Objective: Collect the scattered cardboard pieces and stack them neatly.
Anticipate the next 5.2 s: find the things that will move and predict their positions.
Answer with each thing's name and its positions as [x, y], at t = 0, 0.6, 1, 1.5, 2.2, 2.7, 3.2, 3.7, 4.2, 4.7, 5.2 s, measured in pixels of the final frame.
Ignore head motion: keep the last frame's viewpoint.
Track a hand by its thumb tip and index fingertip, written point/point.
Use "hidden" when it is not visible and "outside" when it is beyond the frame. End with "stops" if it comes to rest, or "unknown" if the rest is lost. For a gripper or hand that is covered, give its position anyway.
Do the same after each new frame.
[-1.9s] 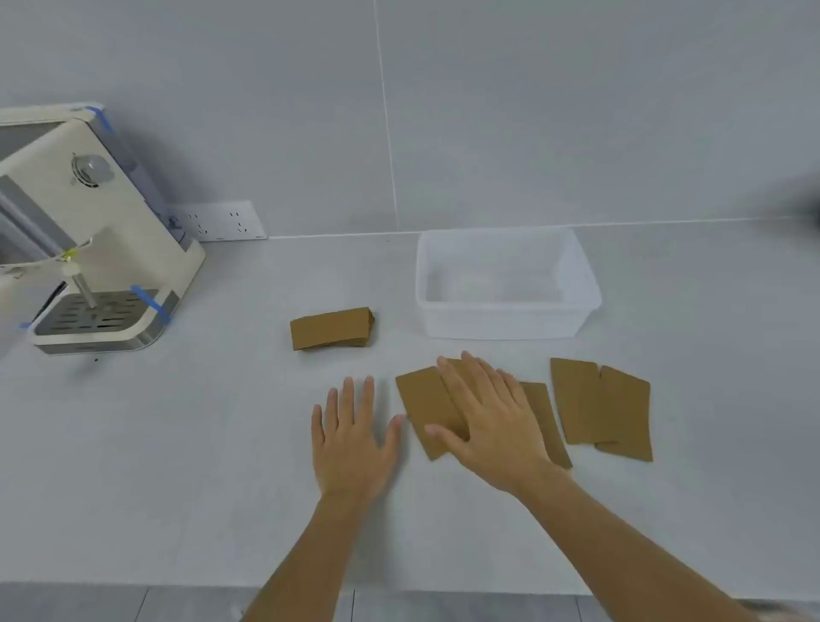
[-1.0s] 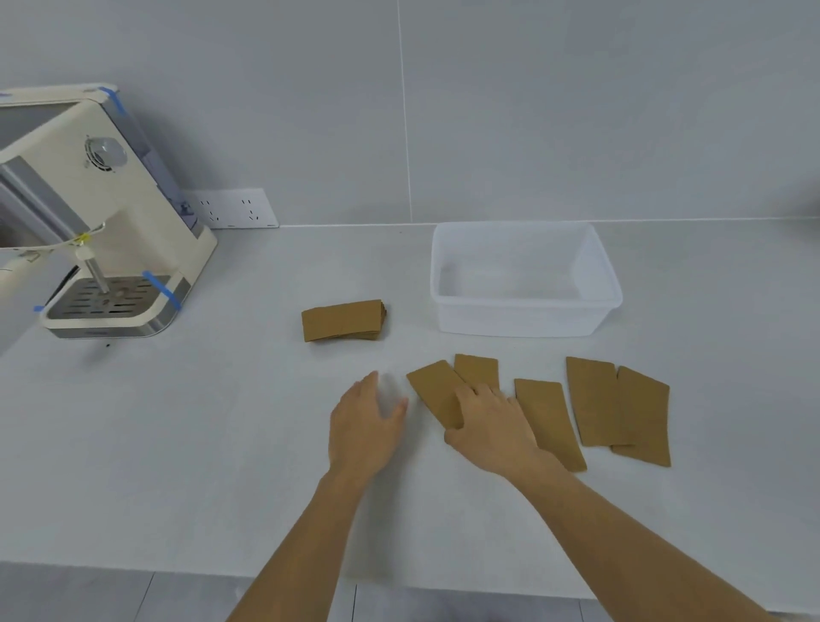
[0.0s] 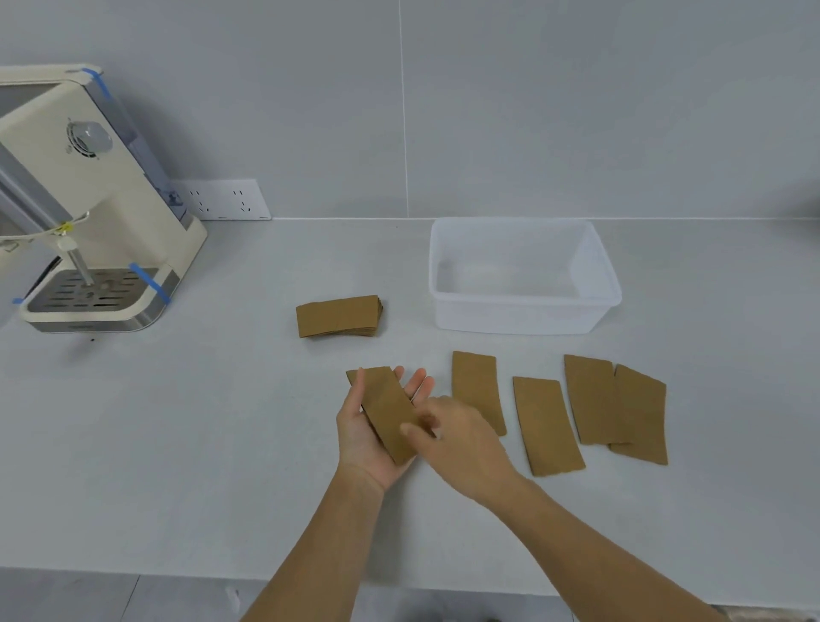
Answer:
brown cardboard piece: [387, 412] [380, 418] [387, 415] [407, 401] hidden hidden hidden hidden hidden hidden hidden
brown cardboard piece: [478, 390] [475, 385] [472, 384] [458, 358] [494, 396] [503, 404] [489, 411] [475, 415] hidden hidden hidden
brown cardboard piece: [547, 426] [547, 426] [547, 426] [547, 426] [547, 426] [547, 426] [542, 406] [528, 389] [479, 392] [492, 402] [523, 417]
left hand: [369, 366]/[412, 367] [359, 373]/[395, 366] [367, 371]/[402, 364] [390, 354]/[431, 354] [454, 361]/[491, 368] [463, 364]/[481, 368] [452, 369]/[471, 372] [446, 366]/[474, 369] [455, 367]/[493, 371] [494, 372]/[519, 370] [519, 373]/[527, 378]
right hand: [404, 418]/[411, 421] [443, 406]/[478, 366] [464, 414]/[470, 390] [441, 392]/[443, 358] [455, 430]/[454, 398] [520, 390]/[526, 386] [514, 424]/[535, 397] [515, 406]/[523, 382] [466, 414]/[471, 380] [478, 422]/[476, 385] [539, 389]/[536, 381]

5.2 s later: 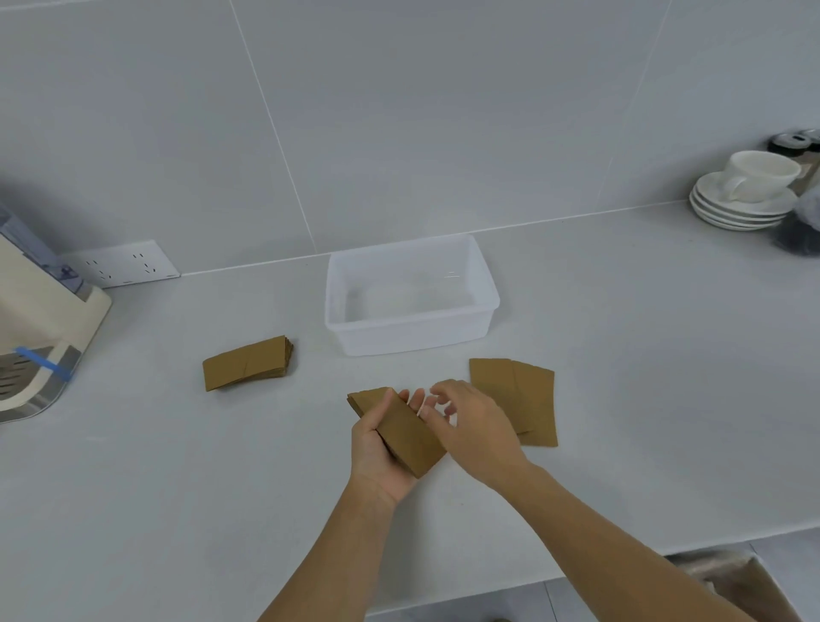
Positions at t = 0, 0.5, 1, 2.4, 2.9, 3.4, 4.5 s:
brown cardboard piece: [496, 389] [488, 386] [472, 388] [434, 414] [434, 411] [429, 410] hidden
brown cardboard piece: [536, 404] [536, 404] [536, 404] [536, 404] [525, 392] [498, 388] [429, 420]
left hand: [403, 389]/[418, 391] [396, 391]/[409, 393] [406, 385]/[422, 385] [430, 371]/[446, 378] [423, 365]/[443, 377] [416, 363]/[440, 375] [425, 378]/[451, 389]
right hand: [422, 401]/[424, 393] [466, 402]/[506, 365] [471, 409]/[478, 392] [464, 386]/[464, 383] [495, 406]/[536, 373] [496, 411]/[501, 392] [418, 427]/[416, 413]

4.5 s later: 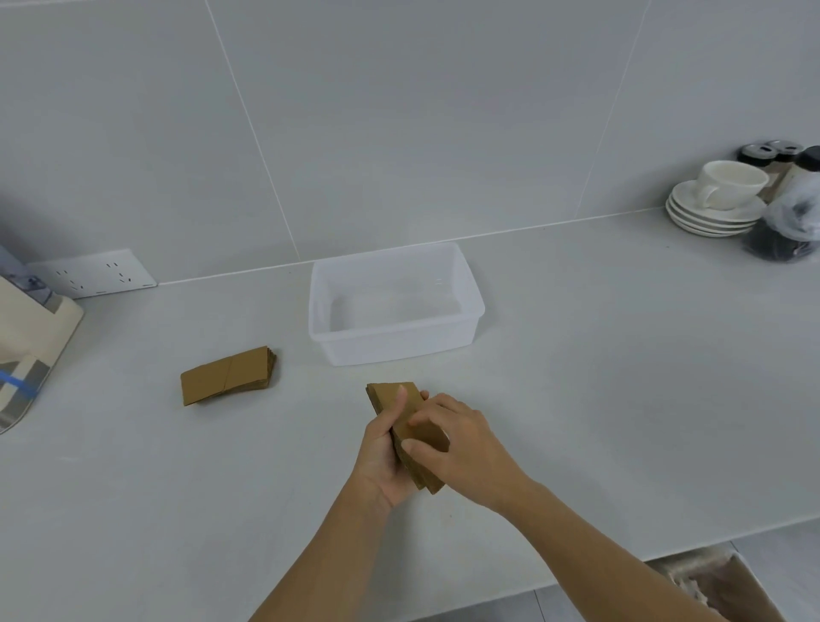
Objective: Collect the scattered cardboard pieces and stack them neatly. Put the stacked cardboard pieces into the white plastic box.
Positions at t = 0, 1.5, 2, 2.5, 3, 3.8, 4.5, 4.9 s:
brown cardboard piece: [416, 430] [427, 377] [341, 368] [212, 345] [213, 354] hidden hidden hidden
stack of brown cardboard pieces: [228, 376] [228, 376] [228, 376] [228, 376] [228, 376] [227, 374] [214, 373] [215, 385]
left hand: [412, 388]/[438, 397] [402, 403]/[401, 381] [310, 385]/[317, 367] [190, 355]/[185, 348] [196, 361]/[187, 359] [202, 383]/[196, 380] [208, 392]/[182, 372] [172, 366]/[183, 394]
right hand: [405, 438]/[403, 423] [449, 364]/[450, 353] [368, 353]/[367, 341] [254, 335]/[252, 339] [248, 346]/[261, 342] [244, 363]/[274, 360] [249, 382]/[245, 355] [228, 398]/[244, 368]

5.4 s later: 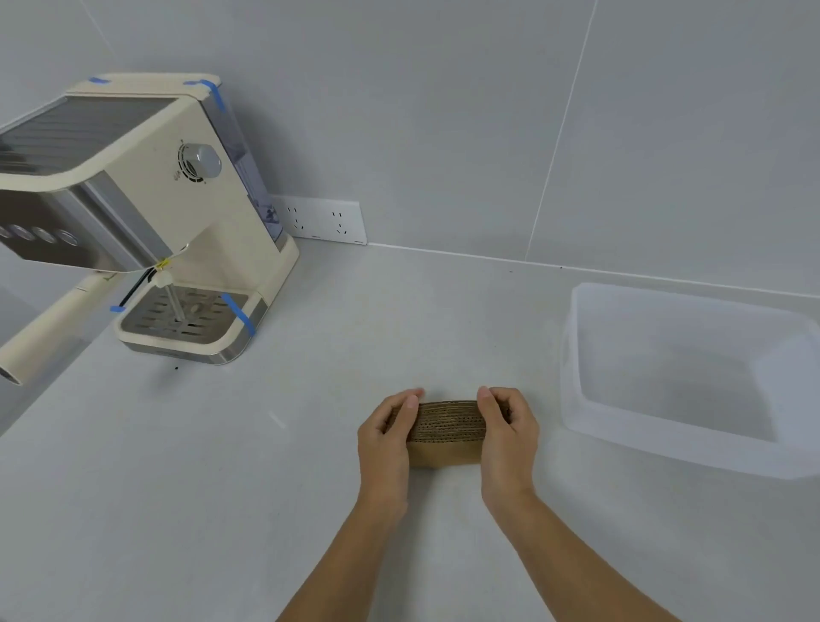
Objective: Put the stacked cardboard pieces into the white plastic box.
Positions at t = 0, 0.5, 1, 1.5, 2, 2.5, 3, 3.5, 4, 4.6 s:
stack of brown cardboard pieces: [446, 432] [456, 453] [467, 460] [472, 449] [465, 447] [469, 417] [590, 327] [737, 283] [702, 337] [671, 350]
left hand: [414, 394]/[425, 386] [405, 420]/[426, 436] [406, 417]/[423, 435] [418, 414]/[433, 417] [440, 471]/[429, 424] [438, 438]/[422, 388] [541, 345]/[516, 283] [679, 286]/[656, 230] [664, 329]/[657, 315] [636, 340]/[618, 338]
right hand: [480, 385]/[476, 398] [491, 412]/[485, 441] [469, 507]/[478, 427] [478, 477]/[490, 420] [490, 474]/[496, 420] [503, 440]/[513, 389] [629, 356]/[667, 297] [778, 310]/[810, 255] [747, 351]/[741, 330] [716, 364]/[730, 361]

